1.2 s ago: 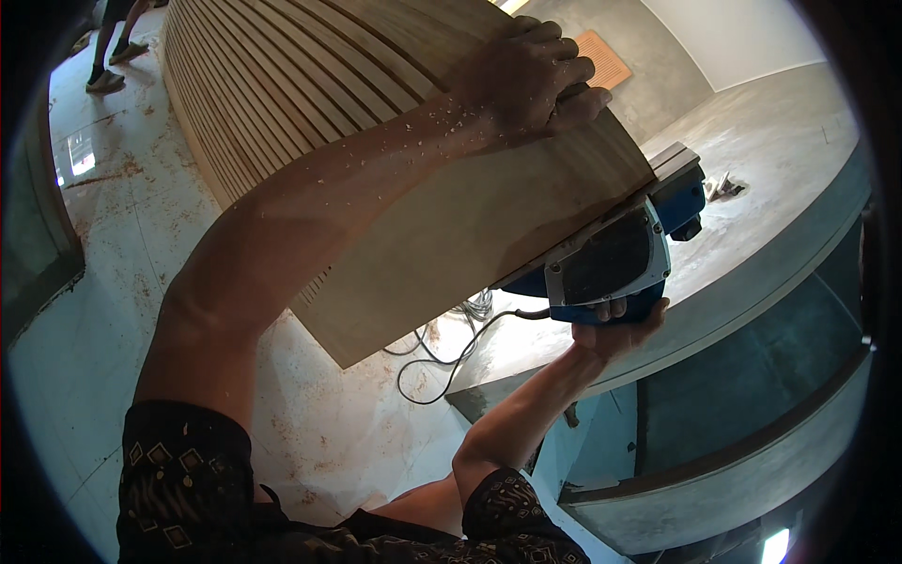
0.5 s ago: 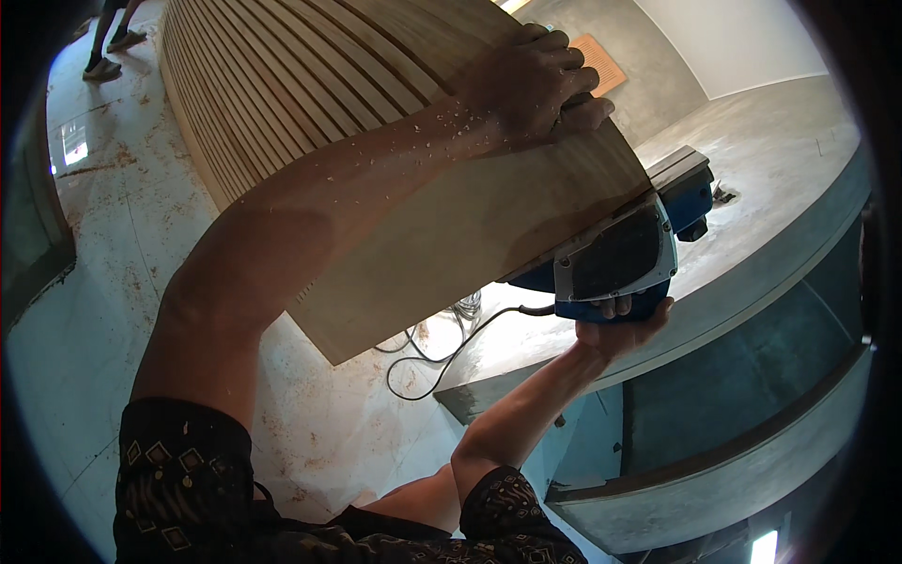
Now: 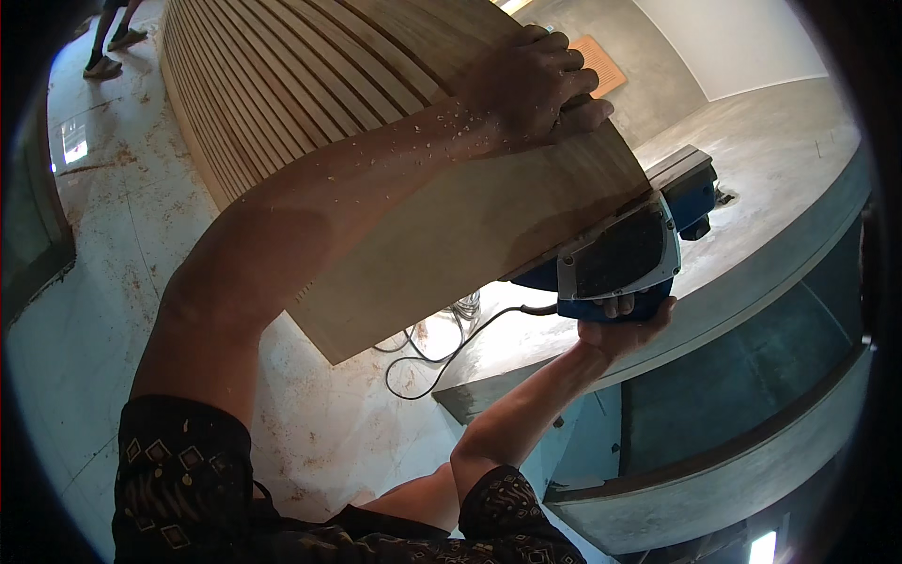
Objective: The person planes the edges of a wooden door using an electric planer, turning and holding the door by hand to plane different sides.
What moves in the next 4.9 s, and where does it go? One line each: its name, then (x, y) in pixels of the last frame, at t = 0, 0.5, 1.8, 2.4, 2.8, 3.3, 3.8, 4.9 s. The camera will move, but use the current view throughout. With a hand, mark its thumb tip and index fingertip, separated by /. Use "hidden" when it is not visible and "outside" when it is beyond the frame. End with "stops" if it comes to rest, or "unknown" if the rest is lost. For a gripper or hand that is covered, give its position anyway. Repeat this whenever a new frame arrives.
blue electric planer: (620, 254) (624, 252) (626, 249) (632, 247) (634, 246) (637, 245) (642, 244) (648, 236)
right hand: (677, 292)/(644, 284) (679, 291)/(650, 280) (682, 288)/(650, 285) (685, 286)/(654, 284) (687, 286)/(653, 283) (690, 286)/(656, 280) (694, 283)/(662, 277) (698, 277)/(668, 274)

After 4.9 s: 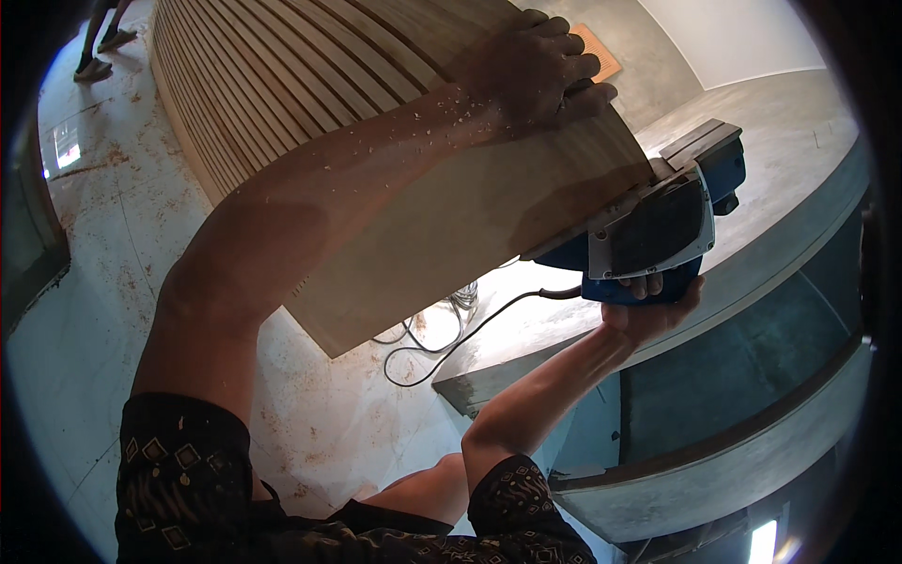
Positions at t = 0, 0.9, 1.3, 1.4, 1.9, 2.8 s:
blue electric planer: (653, 227) (655, 225) (654, 230) (651, 228) (637, 236) (566, 358)
grooved wooden door: (382, 133) (383, 133) (384, 136) (382, 136) (391, 136) (483, 169)
left hand: (612, 91)/(580, 78) (610, 87)/(581, 74) (611, 88)/(581, 76) (611, 88)/(581, 76) (612, 87)/(582, 76) (634, 123)/(622, 100)
right hand: (703, 269)/(673, 266) (708, 272)/(675, 267) (704, 274)/(672, 270) (700, 274)/(669, 271) (690, 282)/(656, 269) (614, 399)/(593, 378)

